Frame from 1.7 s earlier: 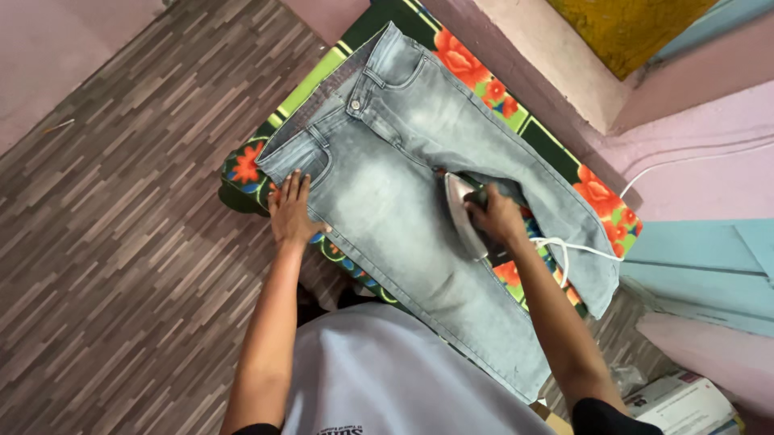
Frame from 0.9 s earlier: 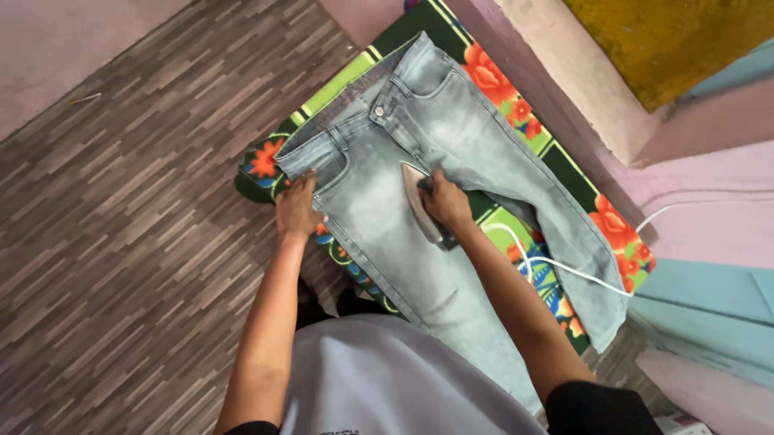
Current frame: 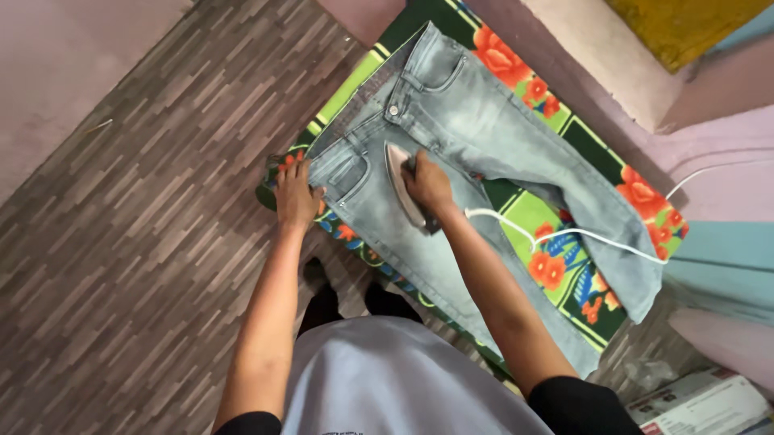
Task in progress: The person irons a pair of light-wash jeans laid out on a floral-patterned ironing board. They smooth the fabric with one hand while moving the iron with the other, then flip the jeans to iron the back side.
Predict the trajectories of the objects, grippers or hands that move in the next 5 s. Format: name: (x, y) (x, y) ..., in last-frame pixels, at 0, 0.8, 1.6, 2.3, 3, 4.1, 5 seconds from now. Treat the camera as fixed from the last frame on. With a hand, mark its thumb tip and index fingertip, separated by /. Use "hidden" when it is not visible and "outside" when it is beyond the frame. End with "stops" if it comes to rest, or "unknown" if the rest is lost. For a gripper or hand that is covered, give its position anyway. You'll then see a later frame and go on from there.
black and silver clothes iron: (409, 187) (365, 185) (388, 236) (421, 195) (431, 196) (426, 195) (422, 196)
left hand: (322, 191)/(307, 161) (297, 168)/(307, 157) (314, 172)/(306, 159) (355, 187)/(347, 162) (421, 208)/(435, 194) (418, 216)/(428, 194) (415, 206)/(421, 196)
right hand: (402, 172)/(418, 163) (361, 179)/(377, 167) (384, 231)/(404, 224) (431, 179)/(436, 184) (438, 193)/(447, 195) (431, 190)/(444, 190) (429, 190)/(442, 191)

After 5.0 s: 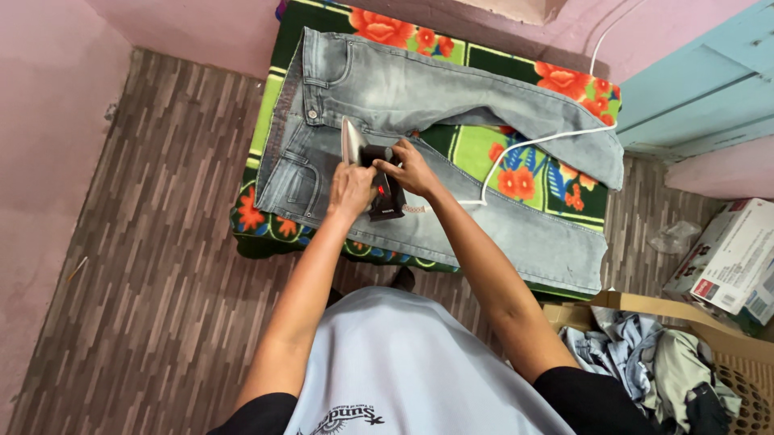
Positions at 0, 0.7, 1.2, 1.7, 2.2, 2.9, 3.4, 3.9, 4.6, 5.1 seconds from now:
black and silver clothes iron: (374, 172) (372, 174) (371, 173) (370, 175) (374, 184) (358, 212) (361, 218) (354, 167) (361, 156) (368, 160)
left hand: (373, 184)/(373, 172) (374, 192)/(372, 172) (373, 191)/(371, 171) (363, 190)/(362, 166) (331, 203)/(313, 178) (277, 212)/(274, 200) (279, 209)/(271, 199) (293, 210)/(272, 199) (296, 221)/(292, 194) (292, 225)/(284, 197)
right hand: (375, 163)/(388, 159) (373, 168)/(384, 160) (373, 166)/(385, 159) (372, 164)/(384, 159) (369, 167)/(382, 166) (353, 215)/(360, 203) (357, 222)/(363, 209) (341, 151)/(354, 140) (348, 147)/(358, 133) (353, 149)/(360, 133)

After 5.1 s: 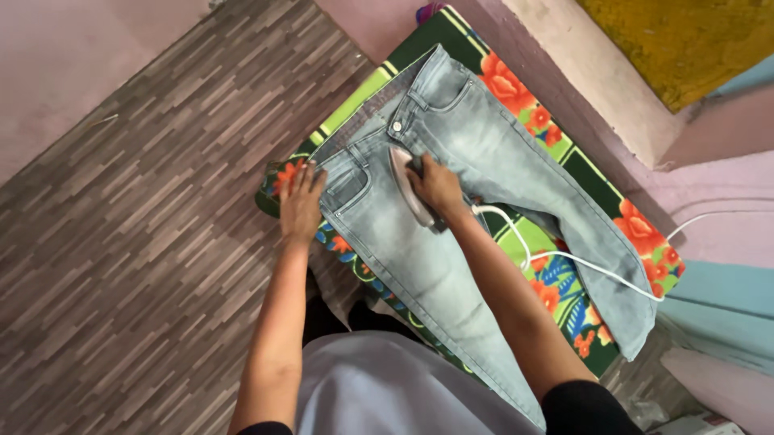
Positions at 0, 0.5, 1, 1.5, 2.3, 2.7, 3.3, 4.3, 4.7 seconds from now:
black and silver clothes iron: (415, 187) (398, 218) (363, 231) (396, 218) (415, 255) (427, 209) (454, 222) (498, 261) (425, 277)
left hand: (310, 199)/(320, 170) (313, 195)/(313, 172) (294, 191)/(301, 167) (314, 172)/(305, 166) (348, 184)/(355, 152) (376, 207)/(381, 174) (398, 208)/(380, 172) (389, 211)/(378, 175) (386, 223)/(382, 193)
right hand: (409, 170)/(423, 160) (393, 215)/(405, 201) (360, 235)/(368, 218) (392, 203)/(412, 203) (413, 240)/(432, 242) (429, 195)/(448, 192) (454, 208)/(473, 199) (494, 243)/(515, 237) (422, 272)/(434, 264)

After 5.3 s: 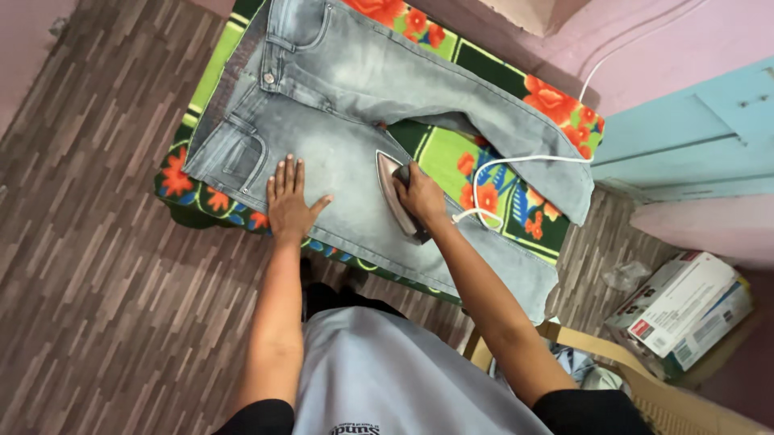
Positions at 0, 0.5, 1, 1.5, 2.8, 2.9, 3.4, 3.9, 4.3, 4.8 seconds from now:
black and silver clothes iron: (402, 196) (393, 185) (372, 199) (384, 234) (435, 228) (454, 251) (472, 276) (502, 272) (483, 281) (544, 296)
left hand: (332, 198)/(298, 160) (327, 201)/(318, 157) (303, 160)/(312, 153) (324, 176)/(314, 154) (387, 245)/(374, 194) (383, 246)/(368, 196) (390, 238)/(411, 211) (395, 246)/(408, 210) (425, 240)/(415, 211) (435, 265)/(422, 226)
right hand: (394, 182)/(411, 173) (387, 171)/(403, 159) (363, 197)/(375, 182) (380, 236)/(390, 220) (431, 222)/(443, 208) (449, 248)/(459, 233) (468, 282)/(473, 263) (499, 269)/(510, 251) (478, 289)/(481, 269) (538, 297)/(547, 285)

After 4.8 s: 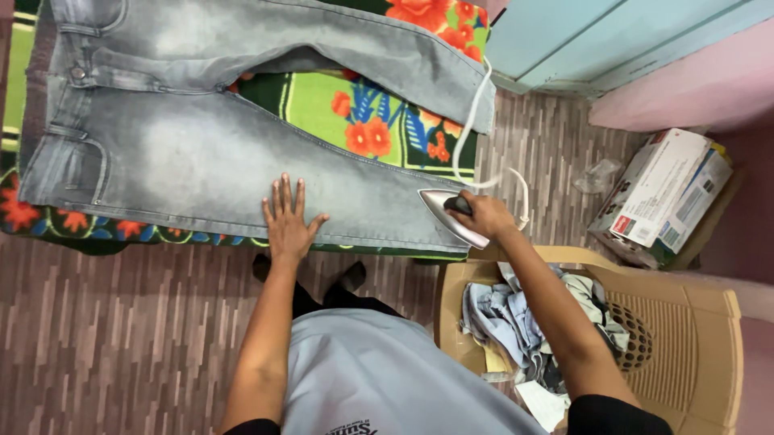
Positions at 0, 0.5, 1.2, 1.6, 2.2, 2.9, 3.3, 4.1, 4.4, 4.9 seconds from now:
black and silver clothes iron: (456, 214) (434, 203) (369, 220) (377, 189) (250, 141) (133, 106) (178, 144) (268, 190) (310, 187) (359, 136)
left hand: (328, 215)/(300, 179) (326, 216)/(292, 181) (286, 217)/(257, 193) (274, 216)/(250, 191) (186, 192)/(143, 163) (113, 173)/(59, 148) (69, 169)/(45, 144) (107, 165)/(55, 146) (109, 165)/(62, 141) (218, 126)/(195, 93)
right hand: (448, 215)/(459, 201) (427, 202)/(439, 183) (363, 224)/(369, 206) (366, 184)/(381, 170) (228, 130)/(245, 116) (110, 100)/(127, 83) (157, 138)/(178, 124) (257, 190)/(275, 175) (294, 179)/(315, 169) (355, 124)/(371, 121)

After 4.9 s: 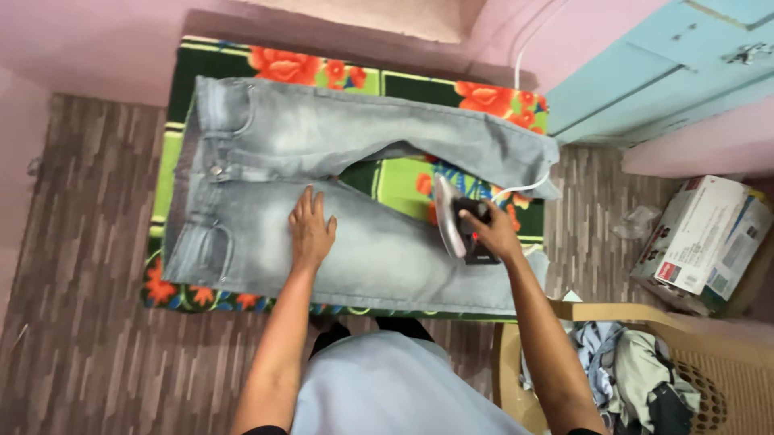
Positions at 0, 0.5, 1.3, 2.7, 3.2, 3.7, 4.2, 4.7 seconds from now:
black and silver clothes iron: (463, 222) (591, 122) (552, 92) stops
light-wash jeans: (327, 176) (348, 160) (331, 163) (352, 190) (325, 199) (325, 196) (335, 192) (334, 193)
left hand: (336, 217)/(320, 190) (426, 154)/(440, 131) (376, 163)/(369, 151) (349, 184)/(345, 174) (280, 146)/(245, 124) (225, 130)/(203, 125) (202, 192)/(182, 188) (215, 258)/(177, 261)
right hand: (463, 214)/(473, 208) (600, 123)/(607, 120) (553, 103)/(562, 92) (505, 178)/(505, 153) (420, 127)/(424, 104) (427, 110)/(425, 105) (435, 196)/(442, 191) (478, 261)/(482, 246)

